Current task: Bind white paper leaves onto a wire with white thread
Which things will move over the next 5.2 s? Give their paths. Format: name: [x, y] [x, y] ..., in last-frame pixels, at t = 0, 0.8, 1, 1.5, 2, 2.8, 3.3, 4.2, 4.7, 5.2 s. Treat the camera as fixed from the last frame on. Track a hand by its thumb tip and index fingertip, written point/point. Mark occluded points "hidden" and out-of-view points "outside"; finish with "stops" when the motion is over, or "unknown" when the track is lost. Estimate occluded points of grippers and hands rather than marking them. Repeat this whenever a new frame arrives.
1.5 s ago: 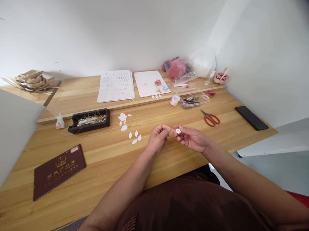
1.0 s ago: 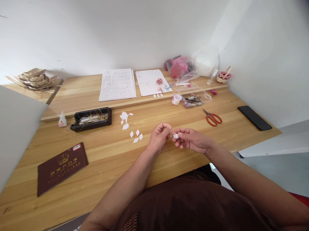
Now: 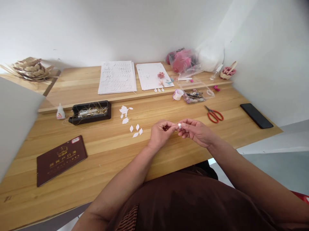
small white thread bobbin: [180, 126] [177, 127] [178, 126] [184, 123] [181, 125] [188, 125] [203, 114] [187, 123] [187, 117] [213, 105]
left hand: [179, 126]/[176, 128] [175, 124]/[173, 128] [175, 125]/[173, 128] [165, 116]/[163, 119] [182, 127]/[180, 128] [171, 118]/[172, 116] [179, 124]/[174, 129] [169, 117]/[173, 115] [178, 127]/[177, 128] [174, 128]/[174, 128]
right hand: [180, 126]/[179, 126] [177, 128]/[177, 130] [176, 128]/[177, 128] [180, 124]/[183, 124] [179, 127]/[180, 126] [185, 128]/[186, 127] [200, 114]/[200, 114] [184, 126]/[184, 124] [185, 117]/[186, 117] [211, 104]/[212, 106]

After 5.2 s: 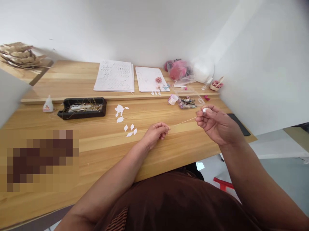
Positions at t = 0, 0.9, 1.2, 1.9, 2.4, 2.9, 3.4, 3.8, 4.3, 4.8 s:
small white thread bobbin: [205, 110] [177, 124] [179, 121] [181, 123] [183, 123] [182, 123] [181, 121] stops
left hand: [169, 129]/[168, 130] [169, 120]/[175, 125] [174, 126]/[170, 130] [169, 121]/[166, 125] [169, 121]/[164, 124] [170, 124]/[166, 128] [169, 127]/[167, 130] stops
right hand: [203, 109]/[204, 111] [177, 124]/[176, 124] [177, 122]/[177, 122] [179, 124]/[178, 124] [184, 124]/[181, 122] [183, 124]/[180, 122] [182, 121]/[180, 122] [184, 121]/[182, 122] [186, 125]/[182, 120] [179, 122]/[178, 121]

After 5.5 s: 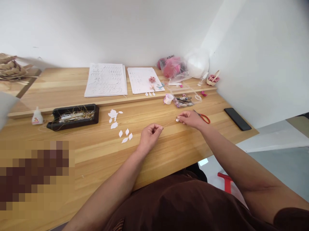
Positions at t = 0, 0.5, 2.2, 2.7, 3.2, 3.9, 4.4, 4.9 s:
small white thread bobbin: [177, 120] [178, 120] [180, 116] [181, 115] [179, 116] [184, 114] [213, 127] [211, 131]
left hand: [163, 127]/[161, 131] [160, 125]/[159, 129] [149, 130]/[146, 133] unknown
right hand: [177, 117]/[177, 119] [177, 120]/[175, 118] [179, 117]/[175, 113] [180, 116]/[176, 113] [179, 116]/[175, 114] [182, 114]/[180, 112] [211, 128]/[207, 122] [210, 132]/[204, 125]

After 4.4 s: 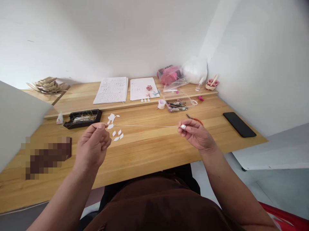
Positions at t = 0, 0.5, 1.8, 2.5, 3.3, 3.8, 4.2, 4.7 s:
small white thread bobbin: [183, 127] [181, 131] [172, 120] stops
left hand: [108, 125]/[107, 128] [99, 127]/[97, 130] [132, 129]/[131, 133] [138, 140]/[137, 145] [132, 137]/[136, 136] [140, 140]/[140, 142] [134, 136]/[135, 138] [132, 127]/[132, 129]
right hand: [185, 128]/[183, 123] [183, 132]/[180, 126] [173, 121]/[170, 119] [143, 142]/[144, 143] [149, 139]/[148, 139] [146, 139]/[145, 138] [138, 142]/[133, 127] [135, 128]/[135, 129]

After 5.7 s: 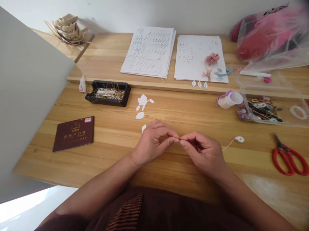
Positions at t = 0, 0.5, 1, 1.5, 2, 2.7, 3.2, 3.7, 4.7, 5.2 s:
thin gold wire: [152, 117] [152, 117] [155, 116] [158, 115] [161, 113] [166, 114] [158, 107] [172, 119] [175, 130] [178, 131]
left hand: [179, 139]/[177, 139] [177, 136]/[175, 138] [155, 117]/[158, 111] [150, 114]/[151, 113] [159, 111]/[158, 112] [162, 112]/[163, 113] [157, 107]/[158, 108] [170, 119]/[171, 120] [173, 130]/[173, 133] [177, 131]/[176, 130]
right hand: [181, 142]/[180, 143] [181, 141]/[179, 142] [187, 137]/[184, 139] [184, 136]/[181, 137] [181, 137]/[179, 139] [182, 136]/[180, 137] [182, 135]/[181, 137] [193, 127]/[191, 126] [188, 132]/[189, 136] [189, 131]/[189, 135]

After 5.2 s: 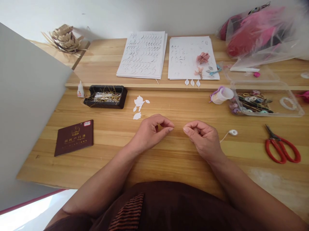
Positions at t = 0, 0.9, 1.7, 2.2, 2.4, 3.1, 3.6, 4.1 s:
thin gold wire: [173, 128] [173, 130] [177, 132] stops
left hand: [172, 128]/[172, 128] [169, 130]/[170, 132] [171, 130]/[174, 133] [171, 133]/[174, 135] [171, 133]/[175, 134] [171, 134]/[174, 136] [169, 134]/[173, 136] [172, 133]/[174, 134]
right hand: [184, 127]/[184, 131] [179, 133]/[180, 130] [181, 131]/[181, 135] [179, 133]/[179, 135] [179, 133]/[180, 136] [179, 135]/[181, 138] [180, 135]/[182, 138] [180, 133]/[184, 137]

